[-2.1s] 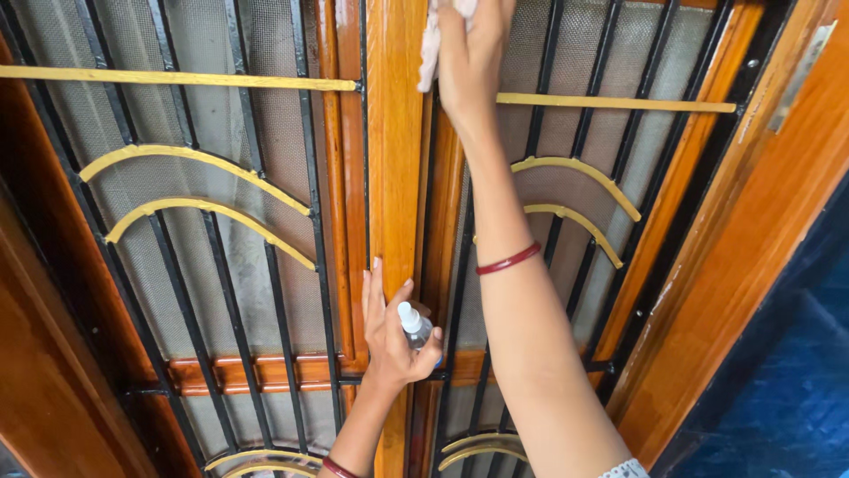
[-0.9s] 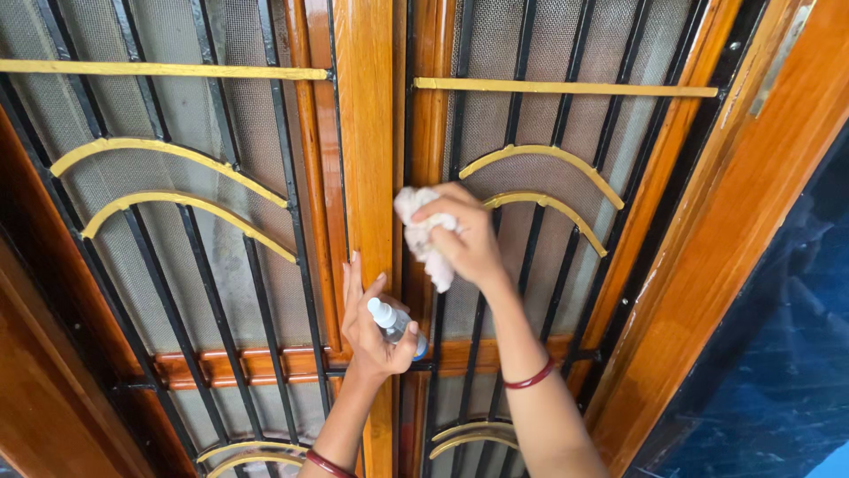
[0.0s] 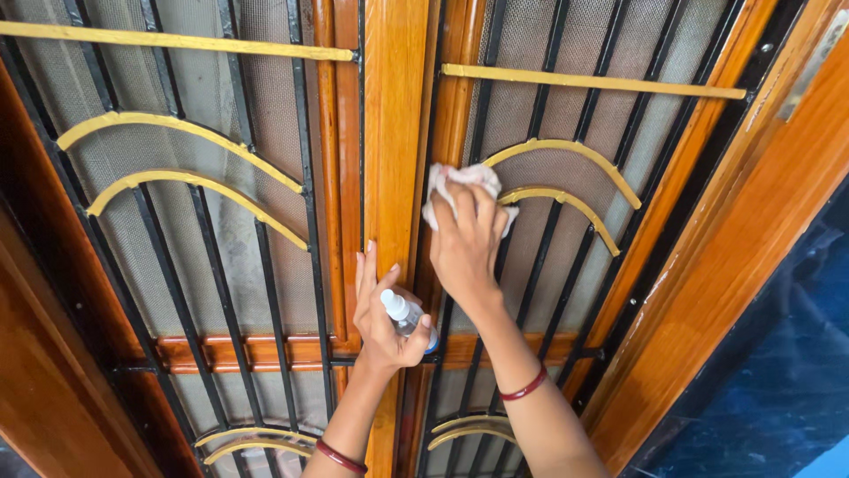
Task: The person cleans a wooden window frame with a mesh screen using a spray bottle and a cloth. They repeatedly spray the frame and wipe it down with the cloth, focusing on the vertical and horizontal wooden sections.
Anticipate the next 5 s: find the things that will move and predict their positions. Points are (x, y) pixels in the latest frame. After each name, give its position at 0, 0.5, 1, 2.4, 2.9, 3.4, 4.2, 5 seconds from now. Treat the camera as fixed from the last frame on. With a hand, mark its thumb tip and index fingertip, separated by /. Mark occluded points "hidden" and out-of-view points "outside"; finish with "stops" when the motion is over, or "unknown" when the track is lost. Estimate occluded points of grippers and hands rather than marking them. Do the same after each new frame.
white cloth with pink floral print: (464, 197) (457, 273) (514, 202) (585, 253) (550, 220) (529, 267) (515, 311) (581, 249)
left hand: (425, 310)/(397, 266) (425, 314)/(396, 271) (423, 311)/(393, 270) (415, 310)/(385, 270) stops
right hand: (437, 220)/(435, 195) (467, 284)/(453, 264) (481, 223)/(474, 210) (606, 255)/(613, 237) (528, 228)/(547, 208) (516, 266)/(536, 266) (508, 312)/(521, 310) (565, 251)/(587, 246)

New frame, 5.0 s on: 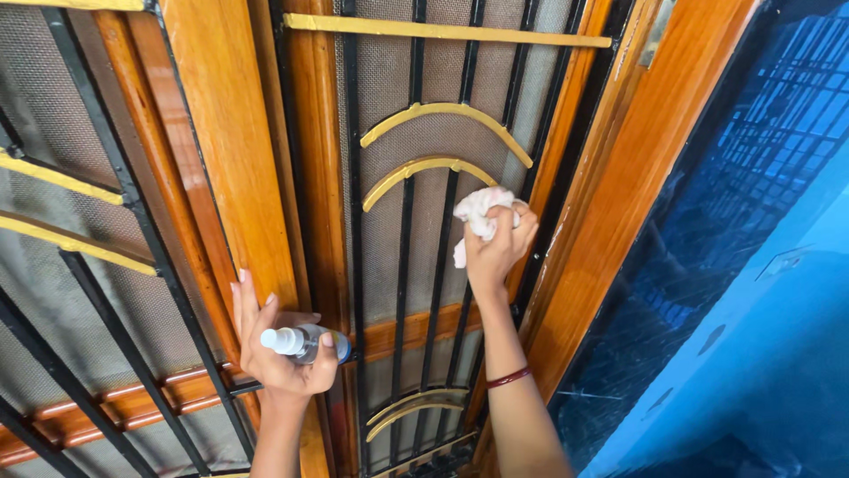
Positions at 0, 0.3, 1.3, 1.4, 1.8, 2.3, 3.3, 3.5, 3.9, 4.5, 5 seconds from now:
white cloth with pink floral print: (484, 216) (478, 237) (466, 305) (470, 304) (558, 157) (527, 202) (495, 309) (499, 306) (482, 216) (461, 298) (459, 331)
right hand: (470, 220)/(490, 213) (466, 239)/(486, 236) (458, 308)/(473, 304) (466, 305)/(479, 299) (553, 180)/(579, 145) (526, 211)/(540, 197) (488, 319)/(506, 303) (499, 310)/(514, 290) (471, 240)/(487, 211) (454, 300)/(463, 288) (451, 336)/(459, 325)

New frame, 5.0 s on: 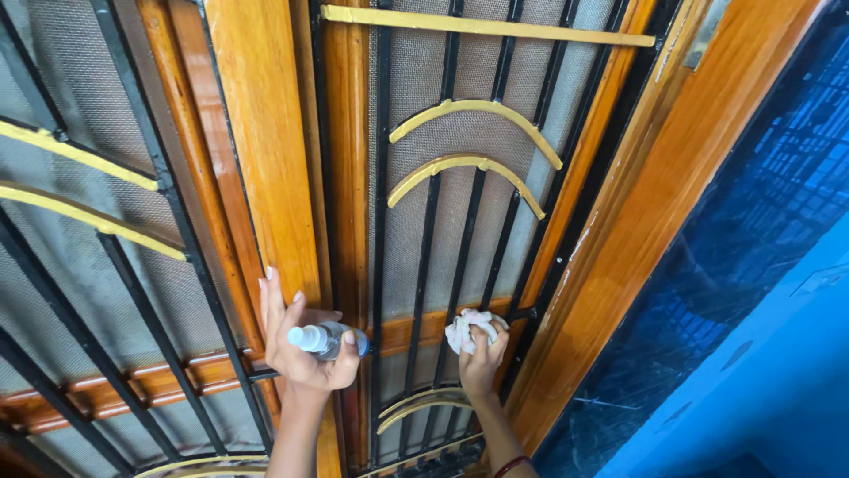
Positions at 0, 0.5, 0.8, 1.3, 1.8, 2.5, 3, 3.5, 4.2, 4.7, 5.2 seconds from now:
small clear spray bottle: (326, 341) (328, 344) (330, 344) (331, 346) (336, 347) (338, 349) (334, 350) (335, 349) (340, 355) (340, 357) (346, 382)
white cloth with pink floral print: (472, 331) (497, 245) (466, 195) (454, 252) (439, 343) (450, 209) (419, 269) (414, 331) (417, 200) (377, 239) (380, 310)
left hand: (347, 327)/(300, 292) (350, 328)/(302, 294) (351, 330)/(304, 297) (353, 330)/(307, 298) (357, 333)/(309, 299) (357, 335)/(312, 298) (354, 334)/(311, 298) (355, 334)/(311, 299) (359, 339)/(315, 303) (361, 345)/(318, 309) (366, 369)/(316, 329)
right hand: (465, 335)/(473, 324) (490, 263)/(512, 231) (460, 202)/(474, 186) (449, 261)/(462, 251) (441, 347)/(446, 334) (419, 214)/(444, 199) (410, 272)/(433, 264) (409, 333)/(425, 328) (402, 226)/(417, 191) (373, 248)/(379, 232) (378, 312)/(385, 301)

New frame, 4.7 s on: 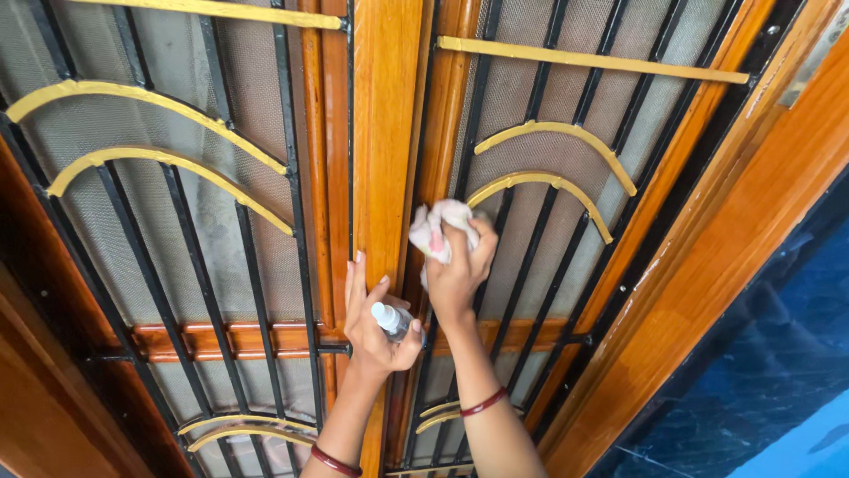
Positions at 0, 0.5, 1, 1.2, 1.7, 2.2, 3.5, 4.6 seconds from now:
small clear spray bottle: (397, 323) (398, 347) (423, 360) (436, 363) (446, 367) (449, 360) (424, 340) (387, 354)
white cloth with pink floral print: (442, 231) (435, 296) (446, 375) (462, 389) (464, 412) (460, 412) (577, 242) (464, 204)
left hand: (415, 316)/(385, 279) (416, 340)/(380, 297) (441, 362)/(405, 338) (451, 361)/(419, 335) (466, 363)/(429, 316) (458, 347)/(434, 316) (430, 326)/(413, 301) (402, 344)/(363, 322)
right hand: (437, 239)/(444, 225) (432, 299)/(440, 289) (436, 373)/(441, 352) (461, 388)/(455, 367) (457, 414)/(447, 379) (469, 394)/(454, 383) (562, 264)/(577, 240) (430, 225)/(434, 211)

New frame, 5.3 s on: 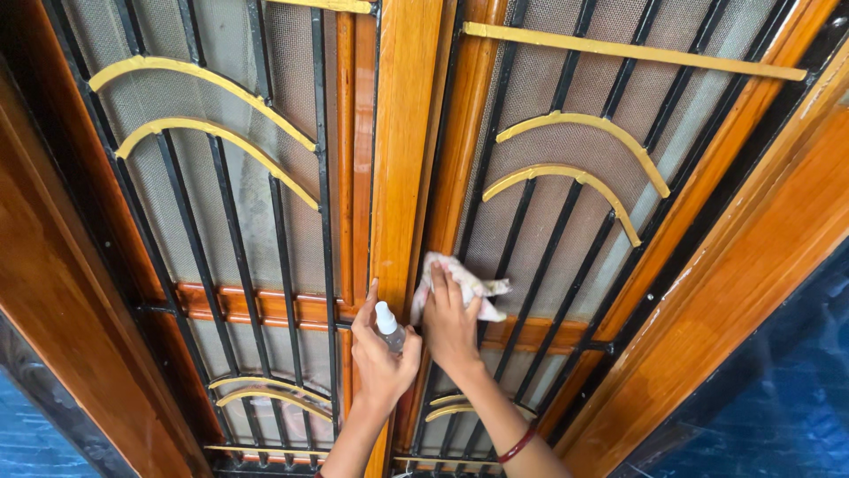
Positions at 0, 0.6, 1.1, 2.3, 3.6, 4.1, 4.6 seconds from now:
white cloth with pink floral print: (456, 288) (454, 333) (441, 341) (438, 309) (495, 231) (477, 284) (468, 319)
left hand: (408, 327)/(371, 300) (406, 330)/(368, 303) (408, 334)/(368, 303) (405, 337)/(368, 311) (401, 340)/(361, 317) stops
right hand: (428, 305)/(431, 288) (417, 349)/(414, 324) (439, 339)/(444, 327) (434, 319)/(444, 306) (495, 238)/(509, 218) (479, 294)/(487, 282) (466, 328)/(474, 318)

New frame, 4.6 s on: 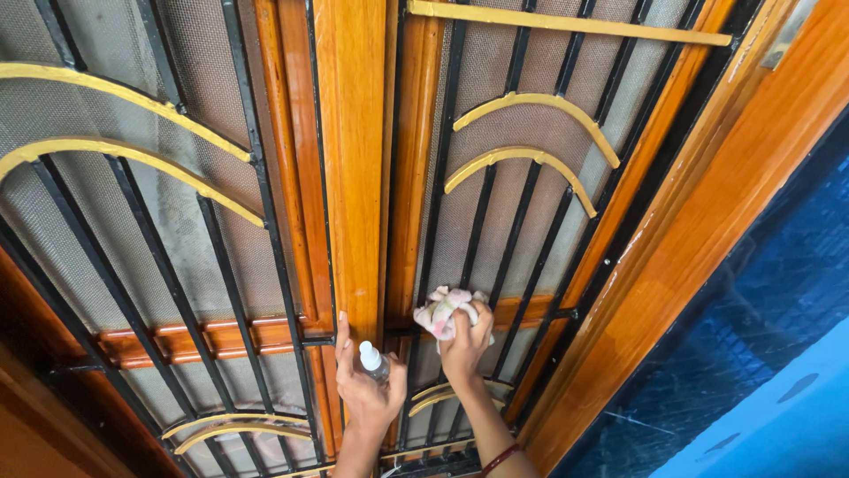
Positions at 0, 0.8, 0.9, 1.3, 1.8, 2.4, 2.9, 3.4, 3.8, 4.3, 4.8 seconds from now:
small clear spray bottle: (375, 365) (376, 367) (377, 368) (375, 370) (377, 371) (377, 372) (373, 367) (375, 368) (378, 374) (391, 379) (400, 341)
white cloth with pink floral print: (448, 313) (562, 206) (544, 182) (532, 222) (492, 336) (558, 293) (566, 208) (542, 275) (534, 320) (625, 252) (588, 239)
left hand: (389, 351)/(347, 340) (388, 355)/(346, 343) (389, 355)/(346, 343) (388, 358)/(345, 345) (389, 361)/(348, 347) (391, 360)/(349, 345) (388, 357)/(347, 346) (393, 356)/(347, 343) (395, 364)/(352, 349) (412, 360)/(363, 348) (415, 335)/(381, 306)
right hand: (448, 322)/(454, 312) (527, 211)/(553, 195) (513, 197)/(525, 177) (493, 237)/(498, 225) (490, 333)/(483, 318) (595, 284)/(582, 259) (538, 225)/(542, 198) (521, 299)/(512, 281) (535, 321)/(521, 300) (623, 261)/(634, 240) (564, 255)/(570, 232)

